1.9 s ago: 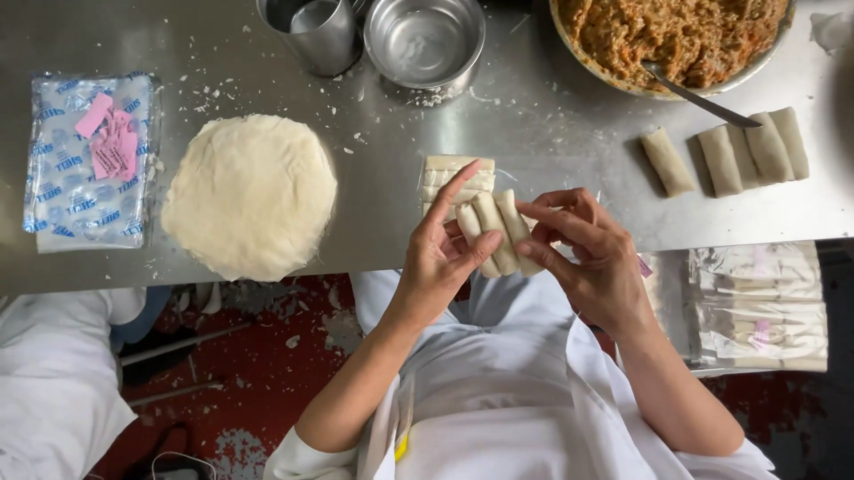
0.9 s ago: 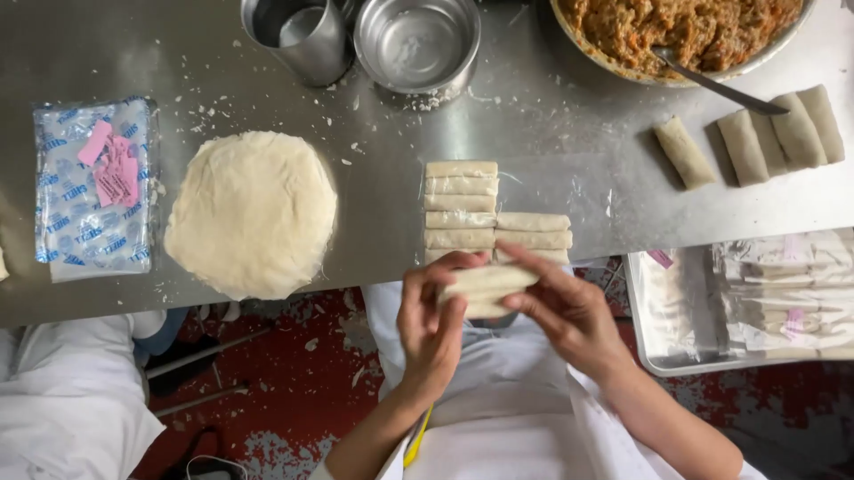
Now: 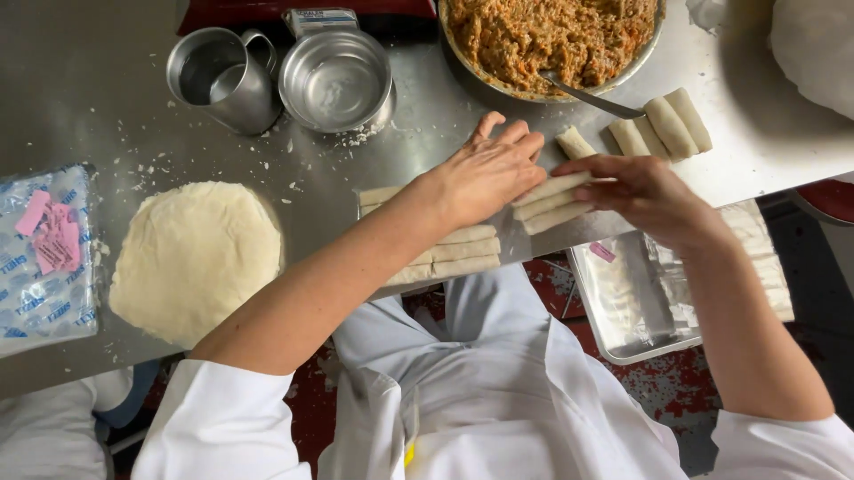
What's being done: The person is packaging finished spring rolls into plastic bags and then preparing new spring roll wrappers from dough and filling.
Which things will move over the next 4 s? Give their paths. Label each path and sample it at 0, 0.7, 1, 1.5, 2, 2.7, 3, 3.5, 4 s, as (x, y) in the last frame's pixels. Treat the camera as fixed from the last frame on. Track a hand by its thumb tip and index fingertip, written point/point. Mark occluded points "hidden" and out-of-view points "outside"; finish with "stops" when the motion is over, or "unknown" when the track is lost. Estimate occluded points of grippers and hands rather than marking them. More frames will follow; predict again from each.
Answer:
bunch of three spring rolls: (552, 201) (478, 205) (455, 198) (455, 198) (455, 198) (455, 198) (455, 198) hidden hidden
clear plastic bag of spring rolls: (447, 244) (441, 240) (438, 238) (434, 231) (429, 228) (428, 224) (432, 224) (406, 230) (437, 232)
left hand: (492, 174)/(508, 197) (519, 166)/(519, 173) (506, 168)/(502, 172) (504, 163)/(500, 160) (412, 195)/(416, 184) (410, 188)/(423, 175) (434, 190)/(430, 177) (488, 191)/(472, 132) (489, 170)/(476, 182)
right hand: (580, 196)/(557, 174) (503, 210)/(507, 195) (492, 202)/(497, 180) (508, 190)/(494, 173) (464, 183)/(475, 175) (481, 187)/(485, 197) (465, 181)/(479, 195) (499, 233)/(509, 173) (479, 247)/(515, 246)

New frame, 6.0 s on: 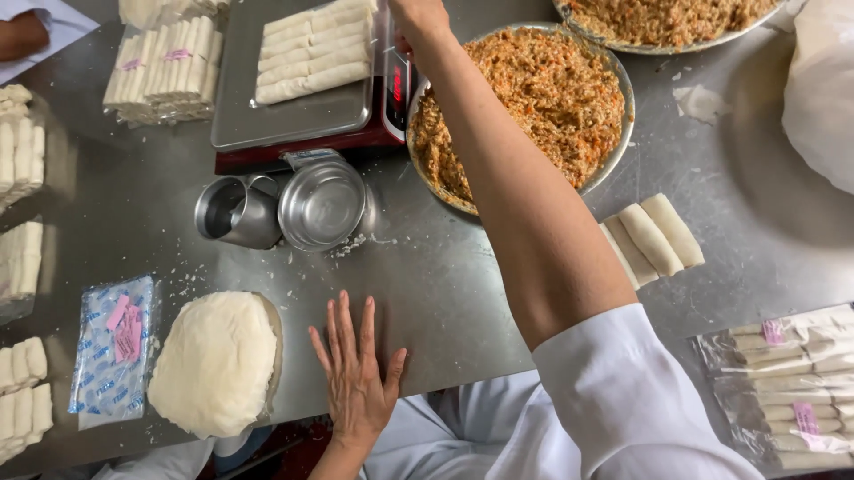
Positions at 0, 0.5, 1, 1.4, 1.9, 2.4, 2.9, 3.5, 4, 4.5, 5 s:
clear plastic bag of spring rolls: hidden (314, 52) (374, 185) (433, 317) (448, 324) (482, 314) stops
single spring roll: (536, 277) (536, 277) (536, 277) (536, 277) (554, 259) (507, 317) stops
thin spring roll wrapper: hidden hidden hidden hidden hidden hidden (162, 392) (138, 380) (121, 423) (258, 388) (266, 386)
left hand: (404, 347)/(368, 298) (402, 353)/(368, 304) (371, 365)/(341, 316) (397, 332)/(388, 290) (419, 358)/(410, 308) (289, 448)/(263, 401) (157, 459)/(129, 444) (143, 391)/(134, 384) outside/(107, 435) (240, 455)/(260, 422) (243, 407)/(265, 372)

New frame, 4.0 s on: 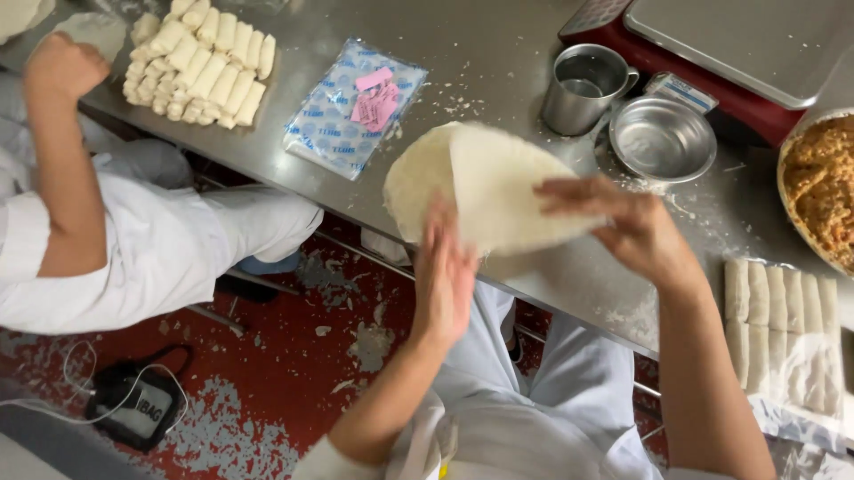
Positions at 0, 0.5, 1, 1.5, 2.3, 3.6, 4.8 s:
thin spring roll wrapper: (514, 191) (544, 246) (582, 251) (613, 265) (611, 259) (601, 294) (599, 240)
left hand: (440, 224)/(436, 187) (481, 286)/(495, 271) (510, 250)/(537, 236) (549, 288)/(548, 280) (558, 291)/(555, 293) (548, 314)/(540, 292) (505, 218)/(515, 203)
right hand: (577, 224)/(548, 208) (522, 319)/(513, 283) (665, 288)/(638, 292) (571, 288)/(573, 283) (572, 293)/(569, 290) (628, 299)/(620, 287) (631, 223)/(635, 232)

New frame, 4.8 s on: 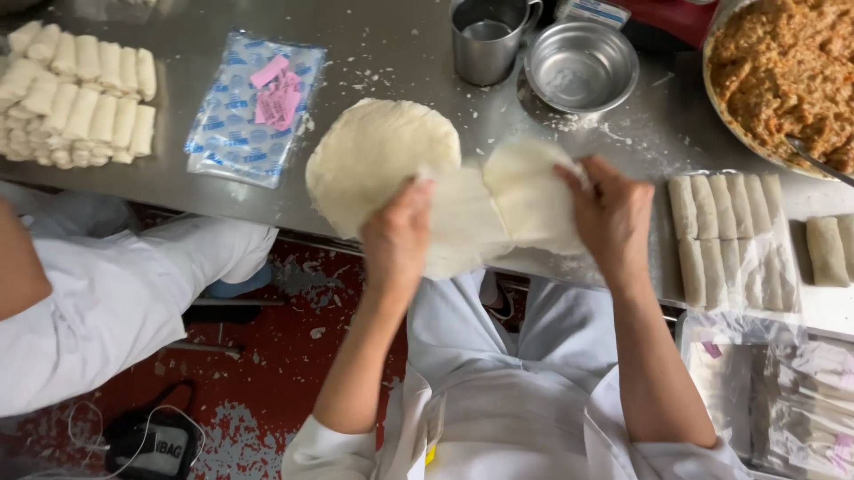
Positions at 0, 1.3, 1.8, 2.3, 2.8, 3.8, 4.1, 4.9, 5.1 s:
thin spring roll wrapper: (531, 197) (569, 230) (559, 224) (550, 220) (557, 227) (572, 218) (574, 219) (572, 220) (570, 228)
metal fork: (822, 164) (822, 164) (822, 164) (822, 164) (822, 164) outside outside outside (665, 239)
left hand: (430, 197)/(437, 179) (540, 213)/(552, 177) (573, 292)/(579, 222) (560, 290)/(566, 236) (560, 291)/(584, 243) (550, 270)/(567, 236) (556, 265)/(567, 235) (550, 270)/(554, 223) (537, 275)/(521, 208)
right hand: (562, 171)/(569, 179) (590, 156)/(588, 127) (551, 163)/(566, 121) (534, 211)/(561, 158) (534, 200)/(552, 140) outside outside outside (675, 256)/(668, 237)

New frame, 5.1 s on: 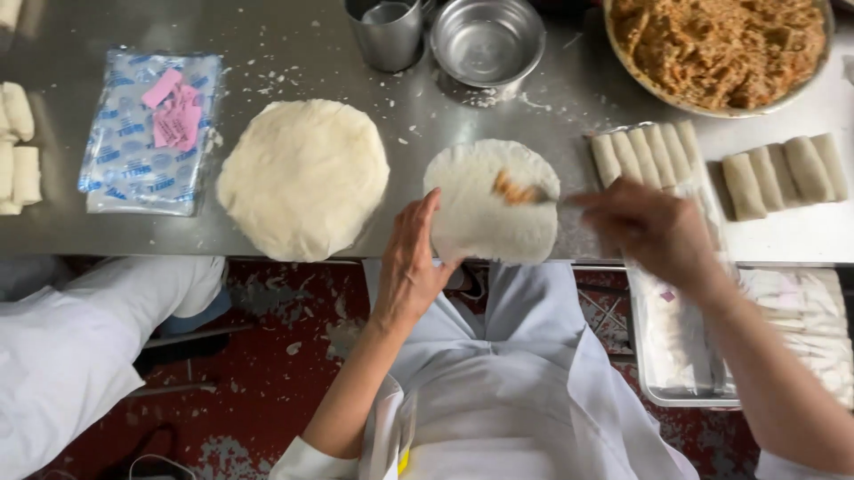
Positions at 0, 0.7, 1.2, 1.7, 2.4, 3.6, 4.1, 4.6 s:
thin spring roll wrapper: (491, 201) (489, 195) (486, 194) (499, 184) (486, 179) (504, 174) (480, 163) (483, 154)
metal fork: (571, 200) (534, 225) (575, 223) hidden hidden (773, 88) stops
left hand: (471, 254)/(436, 190) (495, 247)/(481, 206) (497, 241)/(486, 229) (487, 216)/(482, 214) (460, 218)/(456, 198) (485, 209)/(495, 197) (486, 215)/(499, 177) (470, 186)/(478, 168)
right hand: (593, 213)/(584, 195) (566, 226)/(546, 213) (624, 226)/(596, 208) (765, 61)/(759, 67) (526, 219)/(519, 187) (546, 206)/(518, 192) (494, 198)/(490, 200) (499, 190)/(493, 183)

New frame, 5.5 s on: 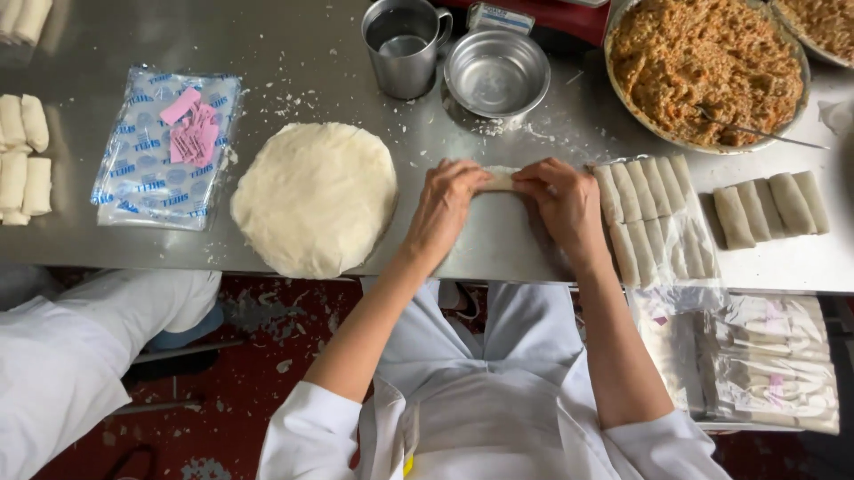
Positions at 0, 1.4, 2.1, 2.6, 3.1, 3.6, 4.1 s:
clear plastic bag of spring rolls: (655, 223) (655, 223) (655, 223) (664, 231) (655, 224) (661, 247) (655, 246)
thin spring roll wrapper: (498, 180) (546, 244) (562, 260) (709, 351) (762, 304) (752, 295) (733, 295)
left hand: (481, 183)/(489, 180) (547, 266)/(548, 227) (542, 277)/(547, 248) (623, 180)/(664, 163) (597, 146)/(632, 135) (585, 230)/(615, 163) (568, 176)/(602, 149)
right hand: (513, 179)/(517, 177) (551, 247)/(559, 233) (597, 253)/(597, 257) (710, 365)/(702, 342) (756, 319)/(750, 299) (750, 310)/(747, 299) (729, 313)/(732, 305)

